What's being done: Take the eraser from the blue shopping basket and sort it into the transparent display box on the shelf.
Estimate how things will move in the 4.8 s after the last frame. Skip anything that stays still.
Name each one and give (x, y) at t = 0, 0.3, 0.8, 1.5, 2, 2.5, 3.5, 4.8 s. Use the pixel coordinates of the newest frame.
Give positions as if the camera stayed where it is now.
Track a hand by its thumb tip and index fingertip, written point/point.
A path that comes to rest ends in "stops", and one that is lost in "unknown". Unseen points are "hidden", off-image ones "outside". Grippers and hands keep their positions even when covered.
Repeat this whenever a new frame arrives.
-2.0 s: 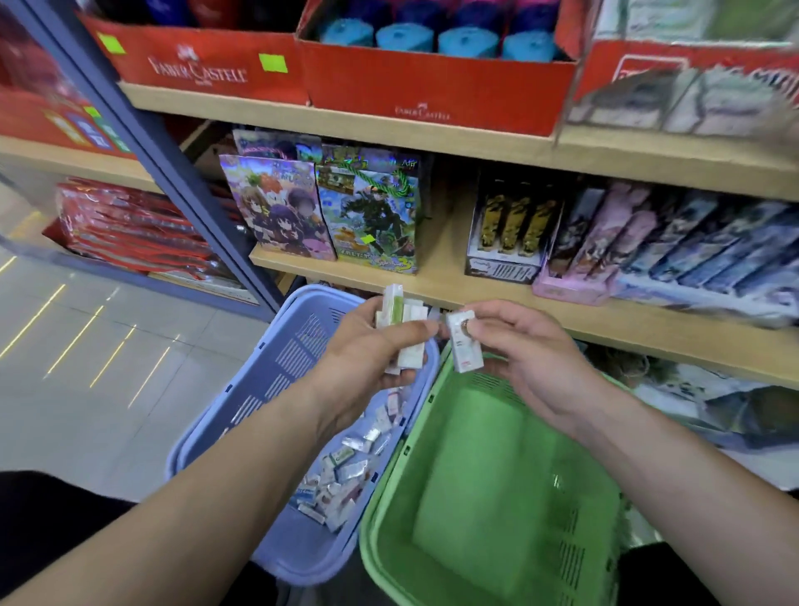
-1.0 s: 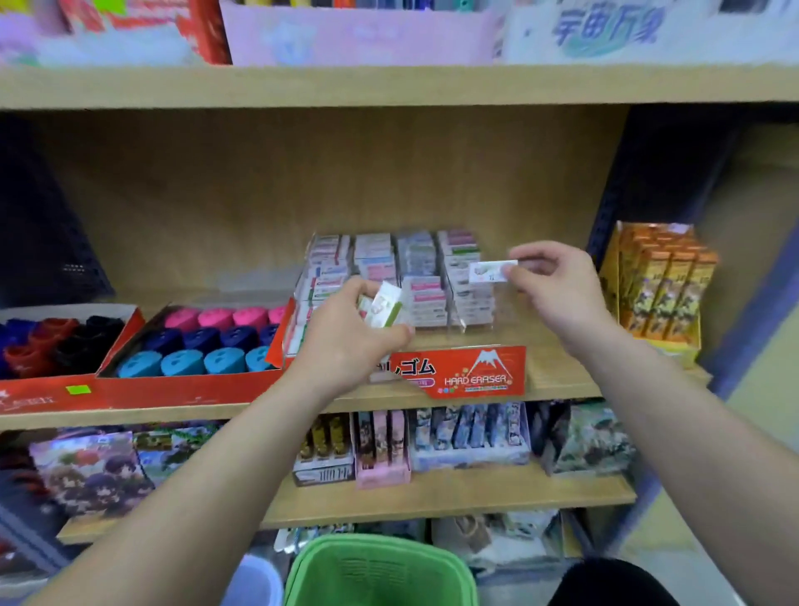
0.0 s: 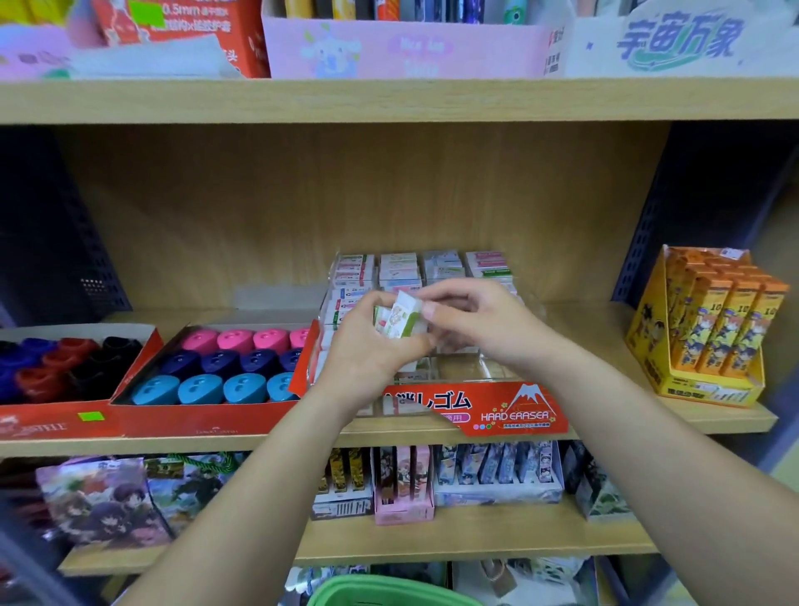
bunch of white and green erasers: (398, 319) (397, 320) (387, 310) (371, 304) (326, 308) (325, 314) (313, 315) (324, 316)
pink and white eraser: hidden hidden (447, 303) (473, 295) (405, 297) (402, 292) (397, 283) hidden
small white sleeved eraser: hidden hidden hidden hidden hidden hidden (440, 288) (396, 298)
left hand: (440, 332)/(411, 308) (432, 330)/(409, 306) (422, 321)/(393, 299) (395, 323)/(380, 303) (345, 334)/(333, 309) (345, 337)/(330, 310) (337, 321)/(320, 305) (348, 317)/(328, 303)
right hand: (421, 313)/(409, 305) (418, 315)/(414, 303) (469, 299)/(456, 293) (484, 307)/(483, 284) (413, 290)/(411, 282) (360, 269)/(352, 278) (438, 271)/(425, 263) (399, 287)/(411, 289)

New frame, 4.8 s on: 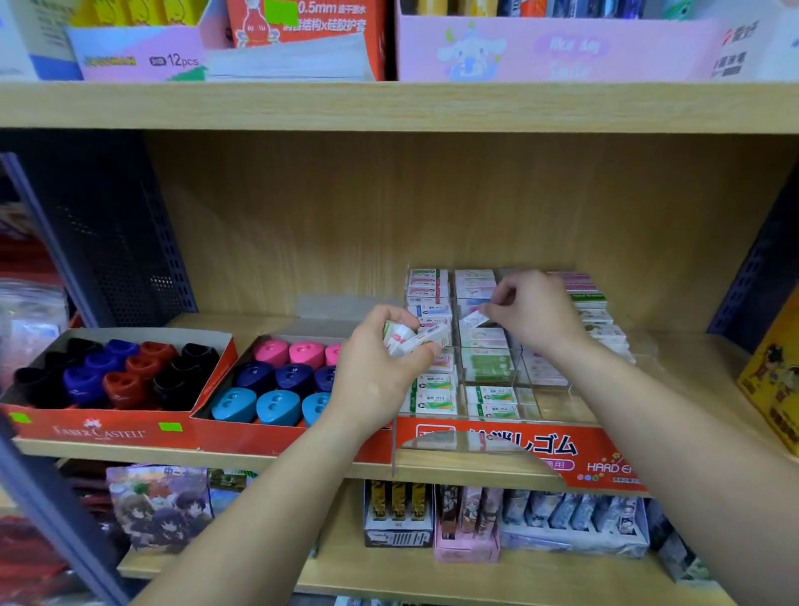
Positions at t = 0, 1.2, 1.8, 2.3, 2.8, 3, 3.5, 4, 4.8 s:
bunch of white and green erasers: (412, 337) (433, 345) (467, 339) (476, 341) (456, 339) (451, 339) (468, 353) (460, 352) (413, 327)
white eraser with green picture: hidden (501, 347) (617, 338) (622, 346) stops
white eraser with pink stripe: hidden hidden hidden (513, 349) (508, 359) (505, 352) (525, 363) (557, 347) (561, 309)
left hand: (438, 340)/(417, 324) (472, 351)/(462, 335) (482, 340)/(484, 324) (501, 340)/(496, 316) (476, 335)/(496, 341) (466, 336)/(488, 337) (490, 367)/(495, 350) (477, 363)/(486, 356) (406, 326)/(413, 306)
right hand: (479, 307)/(494, 311) (506, 353)/(499, 330) (620, 323)/(617, 322) (609, 326)/(606, 324) (503, 347)/(492, 337) (508, 342)/(494, 338) (514, 356)/(506, 322) (528, 345)/(516, 326) (569, 307)/(565, 294)

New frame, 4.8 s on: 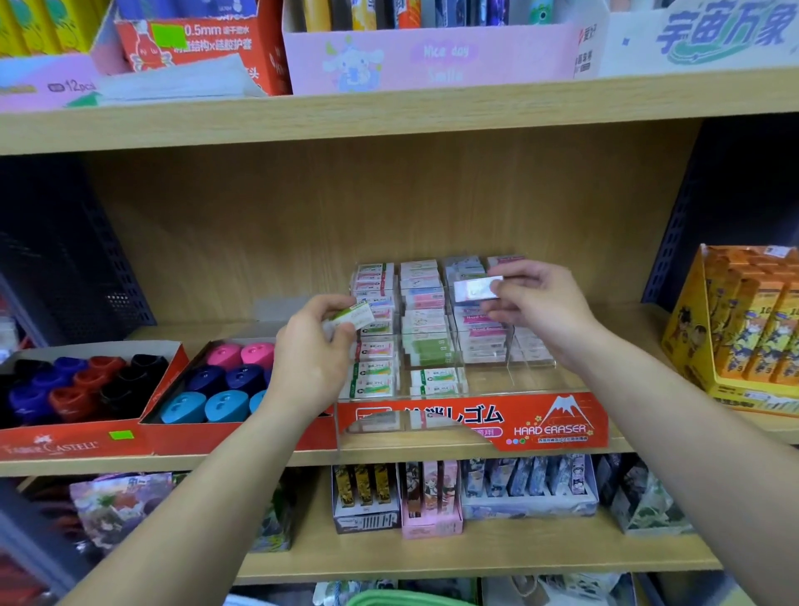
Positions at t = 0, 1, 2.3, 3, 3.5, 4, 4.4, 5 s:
bunch of white and green erasers: (350, 319) (353, 346) hidden hidden hidden hidden hidden hidden
white eraser with pink stripe: (478, 290) (430, 383) (421, 301) (408, 302) hidden hidden hidden hidden
left hand: (343, 318)/(349, 299) (352, 346)/(351, 324) (391, 363)/(374, 333) (261, 469)/(264, 453) outside outside outside outside
right hand: (493, 288)/(489, 276) (432, 380)/(430, 392) (437, 289)/(440, 287) (338, 414)/(340, 400) outside outside outside outside

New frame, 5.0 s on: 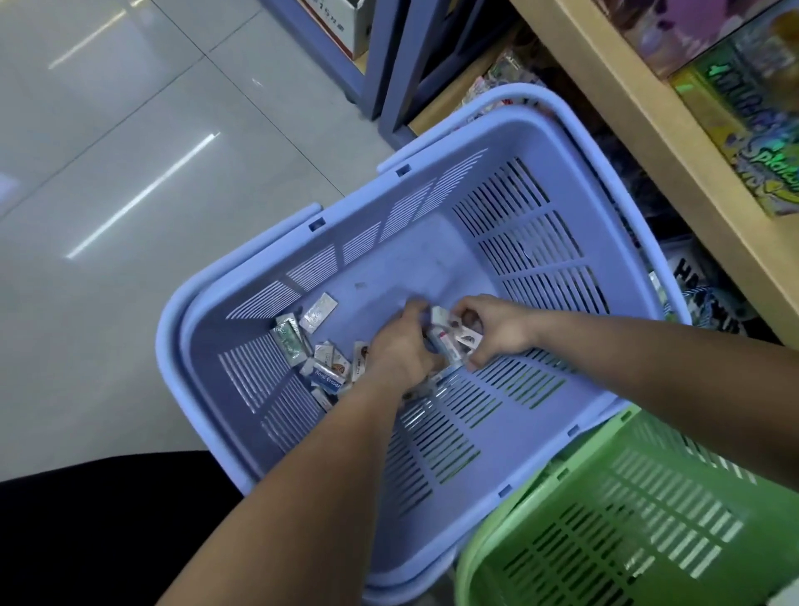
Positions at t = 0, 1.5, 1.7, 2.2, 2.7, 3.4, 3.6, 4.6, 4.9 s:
handful of assorted erasers: (434, 356) (429, 371) (430, 369) (432, 372) (436, 324) outside outside (623, 400) (626, 431)
small bunch of white erasers: (458, 332) (455, 352) (455, 352) (462, 340) (487, 256) outside outside (759, 433) (709, 425)
left hand: (445, 360)/(428, 311) (446, 387)/(437, 345) (444, 386)/(435, 344) (435, 390)/(437, 362) (445, 338)/(439, 304) outside/(797, 372) outside/(736, 326) (617, 334)/(597, 281) (621, 367)/(622, 308)
right hand: (469, 372)/(454, 323) (461, 375)/(449, 345) (462, 377)/(449, 342) (467, 363)/(448, 328) (465, 278)/(463, 244) outside outside (689, 388)/(689, 411) (653, 400)/(657, 345)

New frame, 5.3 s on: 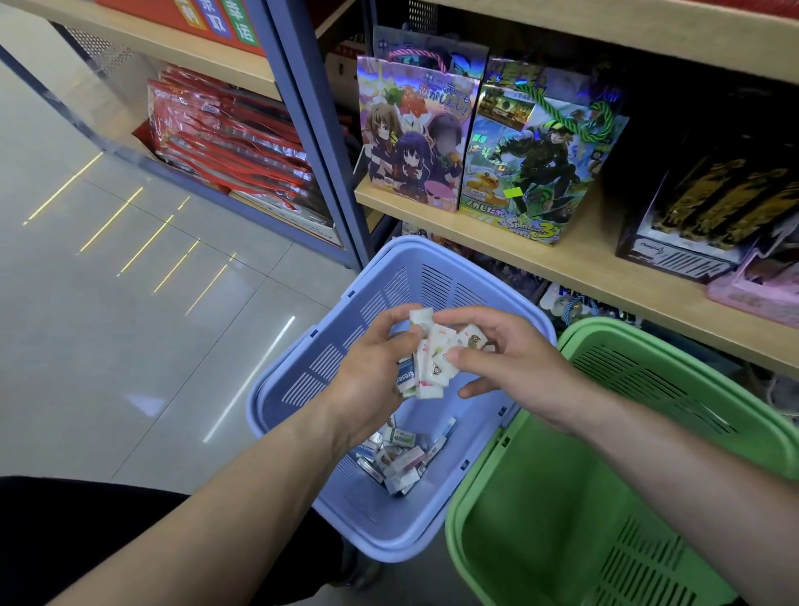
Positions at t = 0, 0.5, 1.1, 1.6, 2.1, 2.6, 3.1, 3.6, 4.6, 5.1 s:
handful of assorted erasers: (418, 357) (412, 354) (410, 349) (411, 348) (401, 340) (444, 309) (512, 322) (494, 342) (518, 312) outside
small bunch of white erasers: (453, 350) (441, 357) (455, 355) (455, 356) (453, 354) (485, 328) (560, 341) hidden hidden hidden
bright pink sleeved eraser: hidden hidden hidden hidden (470, 373) (509, 352) (589, 374) (599, 350) (617, 302) hidden
white eraser with brown picture: hidden hidden hidden hidden hidden hidden hidden (535, 320) (542, 292) outside
left hand: (419, 326)/(432, 313) (421, 329)/(420, 313) (414, 339)/(422, 309) (423, 335)/(417, 314) (417, 329)/(409, 309) (437, 269)/(448, 273) (529, 324)/(541, 290) (512, 294)/(513, 301) (553, 287)/(542, 271) outside
right hand: (448, 351)/(433, 317) (433, 369)/(430, 332) (453, 367)/(446, 332) (447, 354)/(444, 338) (453, 346)/(445, 338) (489, 321)/(478, 292) (556, 342)/(545, 311) (523, 331)/(518, 289) (620, 322)/(614, 286) unknown

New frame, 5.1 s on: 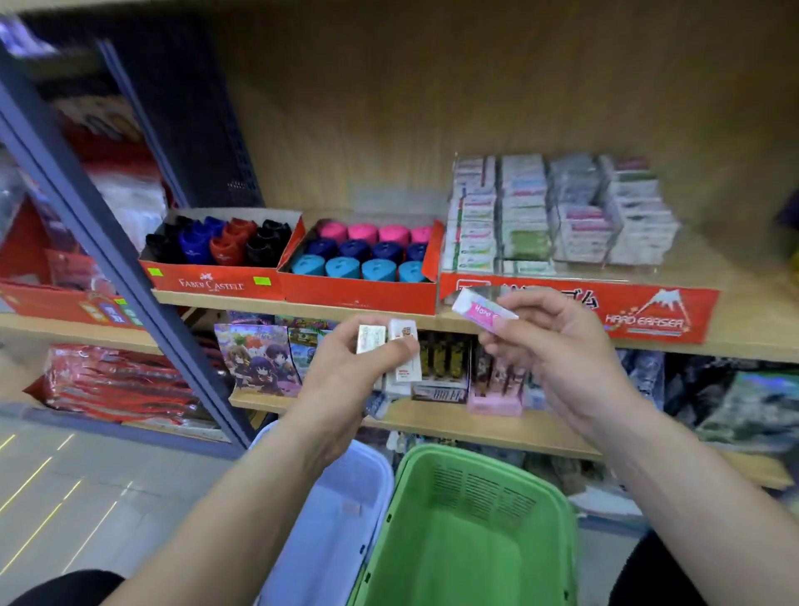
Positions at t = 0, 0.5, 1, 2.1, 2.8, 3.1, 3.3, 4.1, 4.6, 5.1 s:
handful of assorted erasers: (388, 352) (484, 257) (477, 245) (453, 262) (510, 251) (512, 251) (511, 252) (504, 270) (504, 269) (514, 266)
bright pink sleeved eraser: (483, 312) (609, 207) (580, 196) (585, 200) stops
white eraser with brown picture: (404, 346) (501, 242) (494, 230) (539, 240) (660, 243) (664, 277) hidden hidden hidden hidden
white eraser with brown picture: hidden hidden hidden (468, 260) (525, 249) (527, 250) (527, 251) (562, 260) (652, 256) (651, 279)
left hand: (423, 344)/(403, 332) (527, 233)/(496, 222) (518, 216)/(486, 209) (492, 248)/(470, 226) (561, 225)/(531, 210) (560, 227)/(532, 209) (558, 228)/(529, 210) (538, 249)/(523, 239) (534, 254)/(521, 241) (549, 246)/(532, 234)
right hand: (494, 325)/(498, 309) (619, 203)/(623, 192) (596, 184)/(601, 190) (546, 248)/(544, 208) (670, 228)/(677, 223) (660, 268)/(661, 271) (661, 259)/(656, 263) (557, 263)/(565, 242) (654, 249)/(666, 245) (664, 231)/(662, 231)

